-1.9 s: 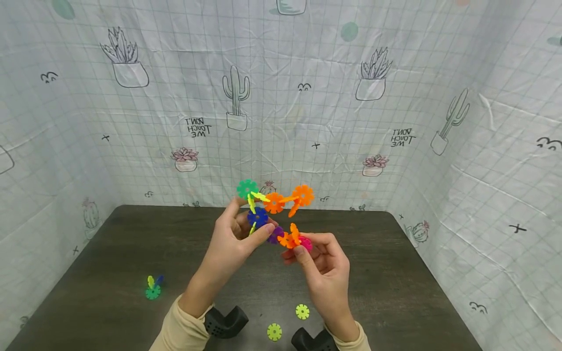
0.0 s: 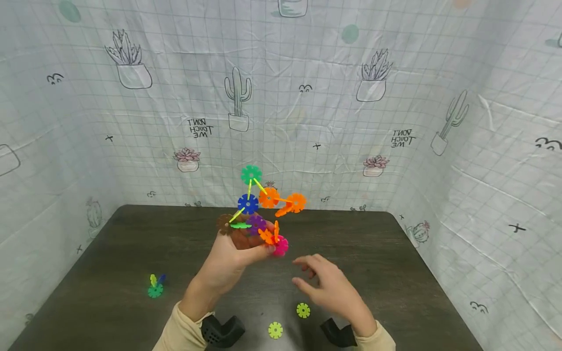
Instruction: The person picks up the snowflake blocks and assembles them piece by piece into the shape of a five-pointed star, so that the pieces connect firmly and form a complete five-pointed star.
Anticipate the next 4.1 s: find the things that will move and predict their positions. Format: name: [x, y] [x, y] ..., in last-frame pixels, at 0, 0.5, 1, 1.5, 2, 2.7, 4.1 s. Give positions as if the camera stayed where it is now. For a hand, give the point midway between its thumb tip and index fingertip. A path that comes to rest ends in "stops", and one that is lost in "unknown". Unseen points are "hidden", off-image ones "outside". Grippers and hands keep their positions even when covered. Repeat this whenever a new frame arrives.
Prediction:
large multicolored snowflake block assembly: [262, 212] [264, 212] [268, 208] [275, 209] [281, 209] [285, 210] [289, 210]
yellow-green snowflake disc: [303, 310] [305, 309] [300, 271] [309, 233] [308, 225] [300, 225] [301, 227]
left hand: [285, 237] [285, 236] [283, 231] [287, 229] [286, 229] [284, 219] [287, 220]
right hand: [302, 272] [314, 309] [311, 268] [318, 230] [318, 227] [311, 229] [313, 230]

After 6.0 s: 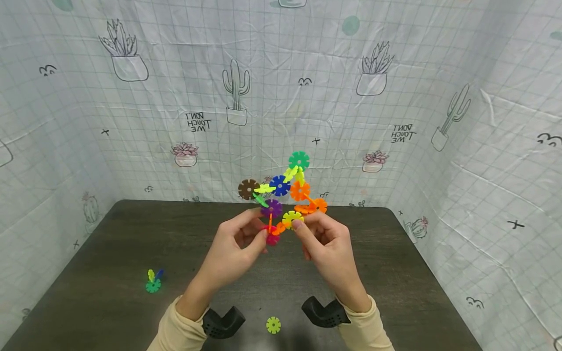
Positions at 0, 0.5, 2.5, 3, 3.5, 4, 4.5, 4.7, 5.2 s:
large multicolored snowflake block assembly: [283, 198] [276, 201] [241, 200] [242, 198] [244, 199] [244, 194] [245, 191] [248, 192] [251, 193]
yellow-green snowflake disc: [292, 219] [285, 223] [254, 217] [255, 217] [253, 216] [252, 211] [253, 207] [256, 208] [258, 211]
green, blue and yellow three-disc piece: [154, 282] [154, 282] hidden hidden hidden [256, 232] [292, 228] [283, 229] [280, 226]
left hand: [282, 224] [282, 219] [257, 218] [258, 217] [257, 213] [256, 207] [256, 209] [259, 208] [262, 210]

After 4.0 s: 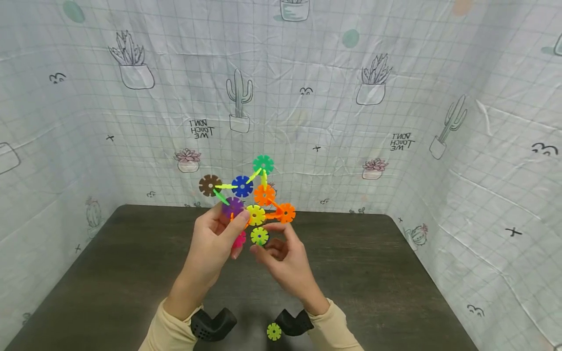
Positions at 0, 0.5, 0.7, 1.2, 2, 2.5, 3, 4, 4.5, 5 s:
large multicolored snowflake block assembly: [247, 198] [248, 195] [251, 197] [254, 198] [259, 201] [263, 202] [264, 201] [266, 209] stops
yellow-green snowflake disc: [255, 214] [256, 211] [259, 212] [261, 216] [267, 221] [270, 224] [269, 226] stops
green, blue and yellow three-disc piece: [259, 236] [294, 231] [286, 232] [283, 229] [289, 227] [295, 227] [290, 228] [286, 235] stops
left hand: [259, 212] [259, 213] [261, 212] [264, 214] [271, 220] [274, 225] [273, 224] [270, 230] [278, 228] [277, 223]
right hand: [267, 238] [299, 239] [293, 239] [288, 234] [291, 233] [309, 227] [306, 227] [300, 233] [312, 219] [311, 219]

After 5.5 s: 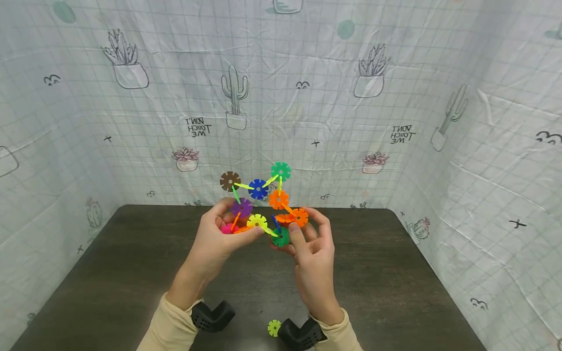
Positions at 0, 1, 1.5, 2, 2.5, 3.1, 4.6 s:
large multicolored snowflake block assembly: [263, 205] [264, 199] [265, 195] [264, 195] [259, 197] [253, 195] [262, 196]
yellow-green snowflake disc: [256, 223] [253, 212] [253, 207] [249, 204] [244, 205] [237, 206] [246, 205]
yellow-green snowflake disc: [274, 328] [274, 328] [274, 328] [274, 328] [274, 328] [274, 329] [286, 236]
green, blue and yellow three-disc piece: [278, 233] [271, 228] [267, 229] [257, 224] [249, 227] [244, 227] [252, 225]
left hand: [267, 216] [255, 200] [272, 210] [277, 214] [273, 213] [268, 215] [275, 215]
right hand: [306, 216] [301, 222] [298, 223] [296, 226] [295, 232] [282, 318] [293, 235]

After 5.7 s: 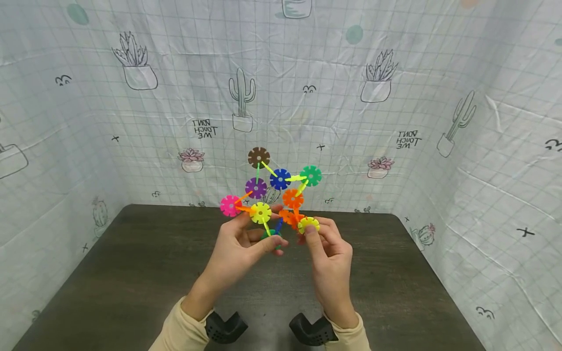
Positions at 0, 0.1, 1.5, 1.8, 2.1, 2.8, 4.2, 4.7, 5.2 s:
large multicolored snowflake block assembly: [272, 198] [271, 198] [291, 212] [288, 209] [287, 209] [286, 209] [281, 210] stops
yellow-green snowflake disc: [261, 213] [259, 213] [275, 219] [271, 217] [271, 217] [269, 217] [264, 213] [265, 211] [260, 218]
yellow-green snowflake disc: [308, 225] [309, 226] [297, 224] [297, 222] [296, 223] [295, 222] [284, 222] [282, 225] [279, 230]
green, blue and yellow three-disc piece: [272, 230] [271, 229] [279, 238] [276, 236] [277, 236] [275, 236] [265, 236] [258, 231] [258, 247]
left hand: [290, 223] [290, 223] [297, 232] [293, 228] [293, 228] [292, 229] [286, 222] [283, 219] [281, 223]
right hand: [312, 227] [313, 227] [307, 225] [306, 225] [305, 224] [308, 223] [297, 233] [300, 237] [313, 237]

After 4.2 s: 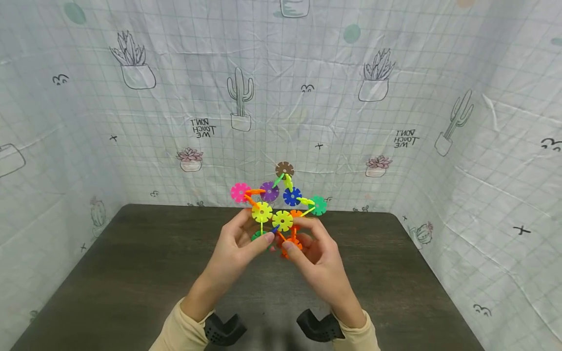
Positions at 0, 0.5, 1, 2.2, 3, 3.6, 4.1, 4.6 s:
large multicolored snowflake block assembly: [279, 209] [284, 209] [280, 210] [276, 219] [274, 226] [277, 228] [282, 238] [270, 267]
yellow-green snowflake disc: [262, 212] [263, 209] [258, 217] [258, 228] [256, 234] [258, 235] [265, 242] [256, 268]
yellow-green snowflake disc: [282, 220] [279, 223] [275, 228] [279, 242] [278, 250] [279, 251] [281, 257] [270, 280]
green, blue and yellow three-disc piece: [263, 234] [256, 230] [256, 246] [257, 259] [257, 265] [256, 265] [262, 263] [253, 287]
left hand: [283, 220] [281, 218] [279, 222] [285, 237] [286, 241] [288, 236] [270, 225] [258, 247]
right hand: [295, 231] [297, 236] [311, 235] [319, 230] [315, 235] [326, 223] [321, 227] [304, 248]

